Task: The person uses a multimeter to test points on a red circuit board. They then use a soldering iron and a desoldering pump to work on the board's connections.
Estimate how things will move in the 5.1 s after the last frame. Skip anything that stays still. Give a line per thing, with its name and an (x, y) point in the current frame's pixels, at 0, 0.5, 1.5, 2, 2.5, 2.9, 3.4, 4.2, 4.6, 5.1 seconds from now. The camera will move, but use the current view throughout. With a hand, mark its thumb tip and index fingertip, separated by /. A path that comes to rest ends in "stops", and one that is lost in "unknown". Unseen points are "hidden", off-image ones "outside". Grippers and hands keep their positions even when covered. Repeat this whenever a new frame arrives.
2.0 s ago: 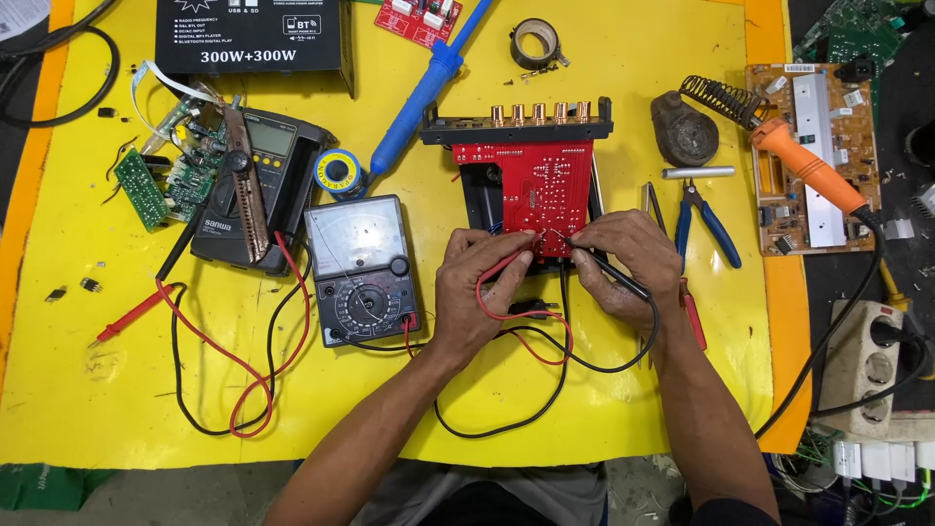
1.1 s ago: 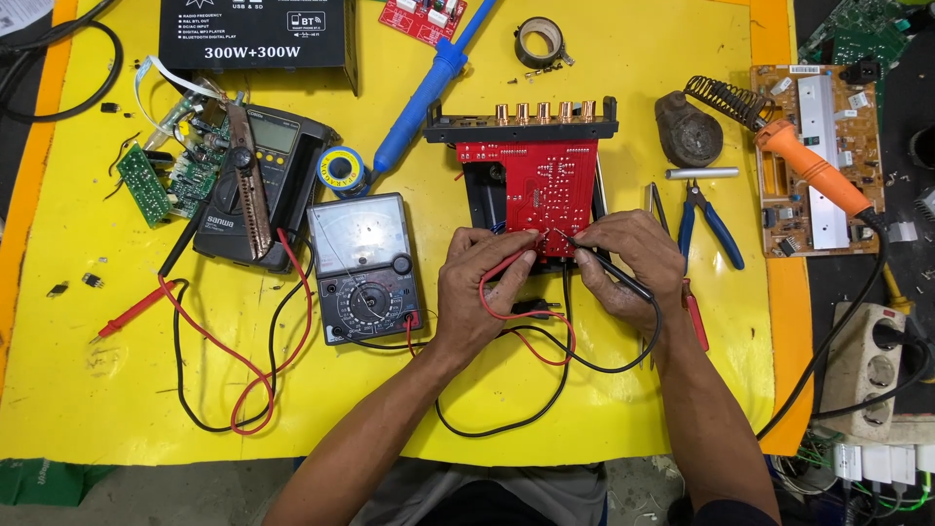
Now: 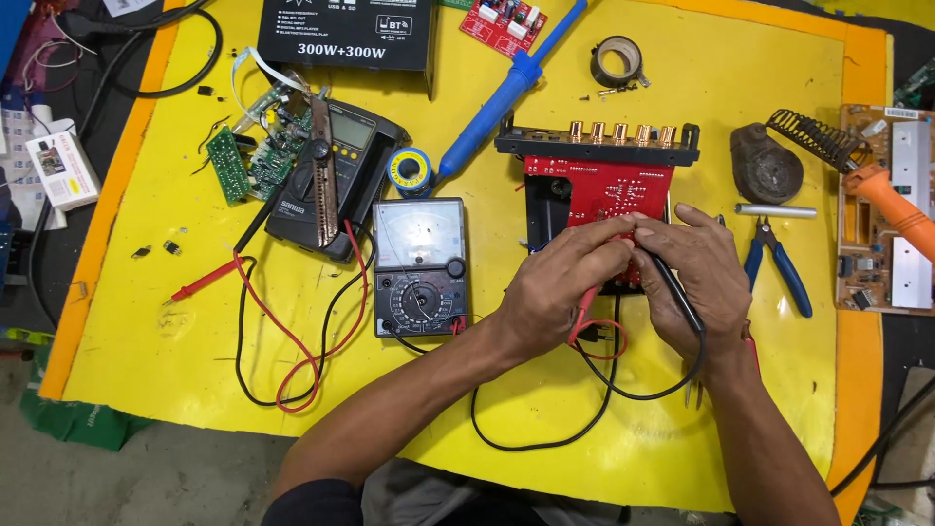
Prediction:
red multimeter probe: (589, 297) (567, 274) (545, 247) (547, 241) (550, 243) stops
black multimeter probe: (669, 279) (682, 276) (698, 265) (689, 263) (696, 264) (690, 259) stops
left hand: (623, 273)/(641, 247) (597, 260)/(602, 241) (572, 242)/(581, 218) (579, 242)/(583, 228) (580, 244)/(586, 236) stops
right hand: (633, 248)/(636, 235) (648, 247)/(656, 238) (656, 256)/(653, 235) (647, 256)/(647, 236) (648, 259)/(650, 243) (640, 262)/(639, 247) stops

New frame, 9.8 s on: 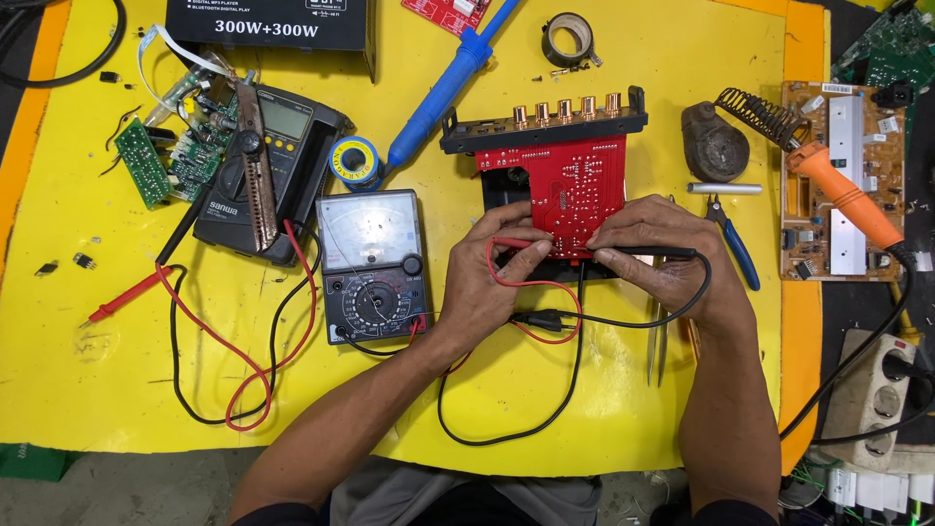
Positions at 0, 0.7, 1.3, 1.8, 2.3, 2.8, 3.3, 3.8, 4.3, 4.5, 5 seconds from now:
red multimeter probe: (520, 243) (519, 244) (525, 247) (526, 249) (526, 249) (527, 248) (526, 248) (520, 239) (512, 231) (508, 231) (504, 230)
black multimeter probe: (644, 250) (640, 255) (625, 270) (627, 275) (626, 278) (627, 278) (627, 277) (646, 264) (647, 252) (655, 248) (616, 258)
left hand: (546, 245)/(550, 234) (549, 244)/(551, 231) (557, 250)/(559, 230) (556, 249)/(560, 231) (555, 250)/(559, 232) (556, 250)/(558, 230) (556, 250)/(560, 232) (549, 239)/(554, 225) (538, 230)/(544, 219) (536, 227)/(542, 218) (532, 225)/(540, 212)
right hand: (595, 256)/(592, 245) (594, 264)/(589, 250) (583, 268)/(587, 254) (587, 267)/(586, 261) (587, 268)/(587, 261) (586, 268)/(586, 262) (588, 268)/(587, 261) (601, 268)/(602, 254) (613, 229)/(621, 211) (628, 222)/(631, 204) (575, 243)/(579, 230)

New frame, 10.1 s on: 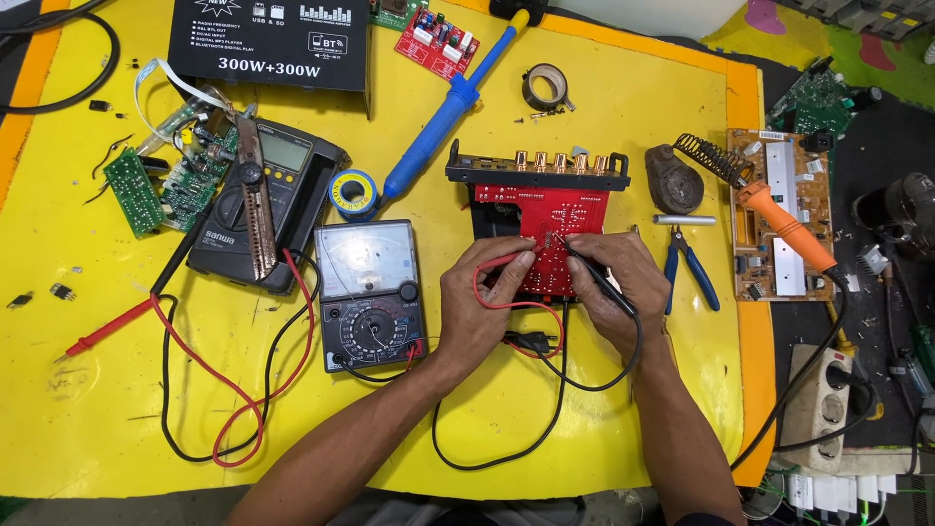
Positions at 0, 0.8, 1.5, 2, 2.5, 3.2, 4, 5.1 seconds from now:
red multimeter probe: (503, 259) (501, 259) (500, 258) (499, 259) (500, 258) (502, 260) (505, 263) (521, 263)
black multimeter probe: (602, 281) (600, 282) (602, 286) (604, 284) (605, 283) (606, 284) (607, 283) (629, 284)
left hand: (528, 256)/(535, 242) (528, 255)/(533, 241) (527, 256)/(532, 240) (527, 255)/(532, 242) (527, 257)/(531, 241) (529, 256)/(534, 240) (532, 259)/(536, 245) (544, 267)/(546, 249)
right hand: (567, 255)/(570, 245) (565, 261)/(567, 249) (562, 264)/(564, 255) (565, 264)/(565, 254) (564, 265)/(566, 253) (564, 263)/(566, 253) (564, 263)/(566, 251) (591, 263)/(595, 253)

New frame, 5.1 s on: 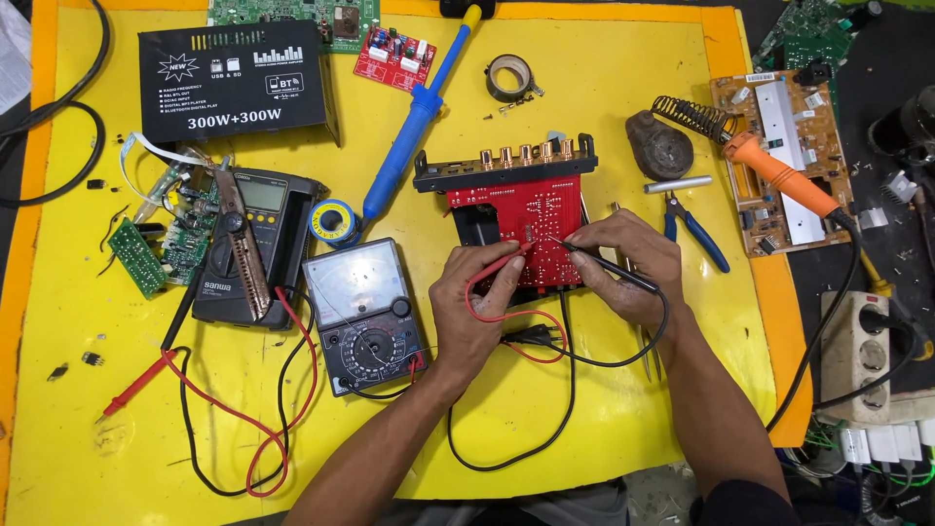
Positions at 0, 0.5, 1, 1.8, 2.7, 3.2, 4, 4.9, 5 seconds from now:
red multimeter probe: (498, 263) (492, 263) (488, 257) (439, 230) (427, 219) (484, 233) (502, 239) stops
black multimeter probe: (609, 266) (609, 269) (597, 261) (608, 243) (594, 224) (619, 231) (608, 237) stops
left hand: (521, 263)/(520, 244) (518, 259)/(517, 241) (509, 255)/(507, 233) (464, 220)/(465, 200) (442, 208)/(449, 195) (507, 223)/(510, 202) (523, 232)/(525, 206) stops
right hand: (567, 252)/(570, 241) (569, 253)/(571, 242) (565, 247)/(569, 230) (577, 224)/(584, 211) (574, 209)/(579, 193) (588, 205)/(594, 198) (572, 213)/(575, 205) stops

